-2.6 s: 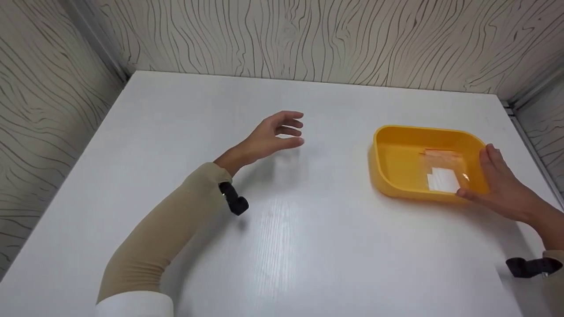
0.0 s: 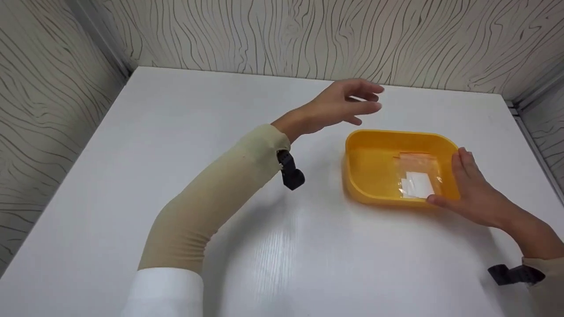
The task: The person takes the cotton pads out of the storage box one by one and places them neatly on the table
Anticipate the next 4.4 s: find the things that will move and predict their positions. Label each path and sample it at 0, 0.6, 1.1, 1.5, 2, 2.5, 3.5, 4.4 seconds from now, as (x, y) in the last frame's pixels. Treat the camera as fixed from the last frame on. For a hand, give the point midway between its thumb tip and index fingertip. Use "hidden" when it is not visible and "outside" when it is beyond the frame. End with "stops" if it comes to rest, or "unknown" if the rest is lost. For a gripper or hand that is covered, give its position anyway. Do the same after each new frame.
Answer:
left hand: (388, 108) (411, 115) (417, 128) (418, 134) (421, 146) (412, 148) (418, 158) (422, 164)

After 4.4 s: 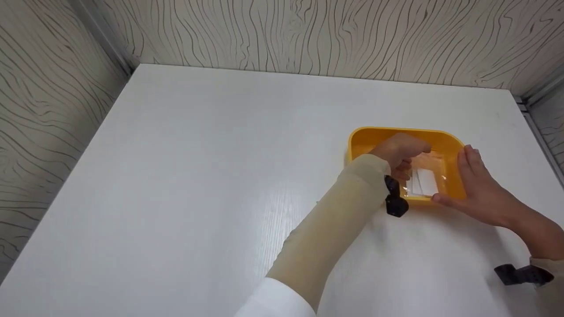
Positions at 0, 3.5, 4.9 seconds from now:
clear zip bag with white cotton pad: (426, 176) (424, 168) (418, 161)
left hand: (427, 162) (427, 164) (424, 151)

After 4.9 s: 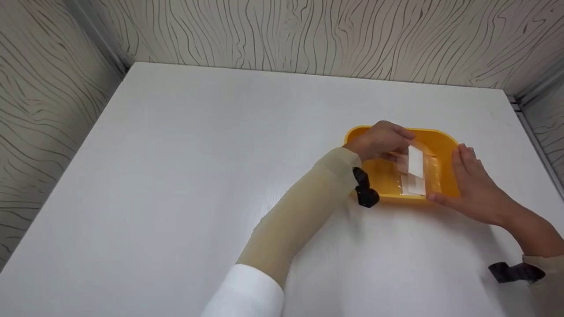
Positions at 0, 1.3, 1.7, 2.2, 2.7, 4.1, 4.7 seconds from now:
clear zip bag with white cotton pad: (413, 160) (408, 155) (404, 154) (397, 153) (392, 152) (373, 151) (360, 148)
left hand: (419, 150) (413, 147) (408, 147) (402, 146) (396, 145) (377, 143) (364, 142)

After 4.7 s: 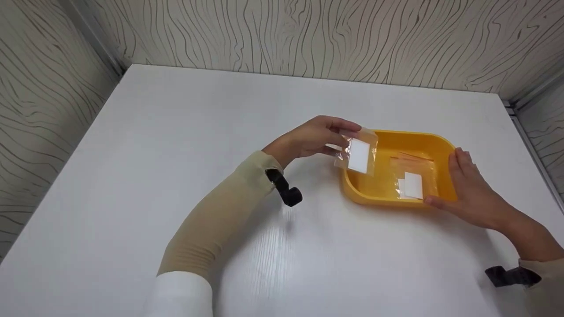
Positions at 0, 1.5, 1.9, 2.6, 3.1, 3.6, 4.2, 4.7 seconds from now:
clear zip bag with white cotton pad: (357, 152) (322, 149) (310, 148) (296, 147) (285, 147) (274, 147) (257, 145) (238, 144)
left hand: (361, 146) (327, 143) (315, 143) (300, 142) (289, 141) (278, 141) (261, 140) (242, 139)

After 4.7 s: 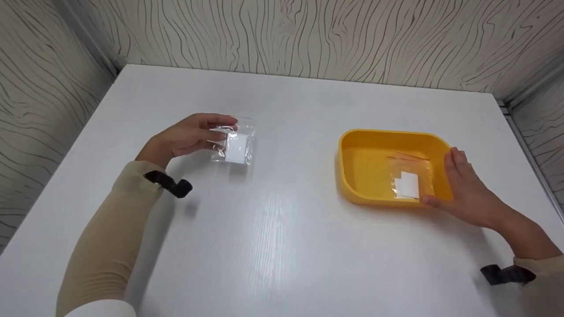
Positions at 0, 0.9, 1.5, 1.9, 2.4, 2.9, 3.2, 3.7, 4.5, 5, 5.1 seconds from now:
clear zip bag with white cotton pad: (234, 144) (215, 138) (201, 139) (194, 143) (183, 147) (175, 150) (170, 153) (166, 154) (163, 156) (159, 156) (158, 156)
left hand: (239, 139) (220, 133) (207, 135) (200, 138) (189, 142) (181, 146) (176, 148) (173, 151) (171, 151) stops

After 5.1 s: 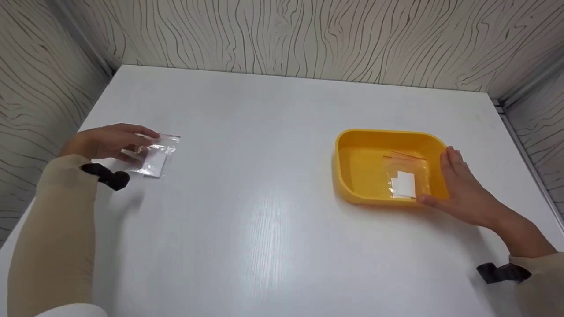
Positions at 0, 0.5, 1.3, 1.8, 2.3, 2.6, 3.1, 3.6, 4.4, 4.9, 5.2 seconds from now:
left hand: (163, 150) (162, 148) (152, 140) (151, 133) (158, 123) (161, 123) (170, 126) (179, 127) (189, 126) (194, 127) (196, 127)

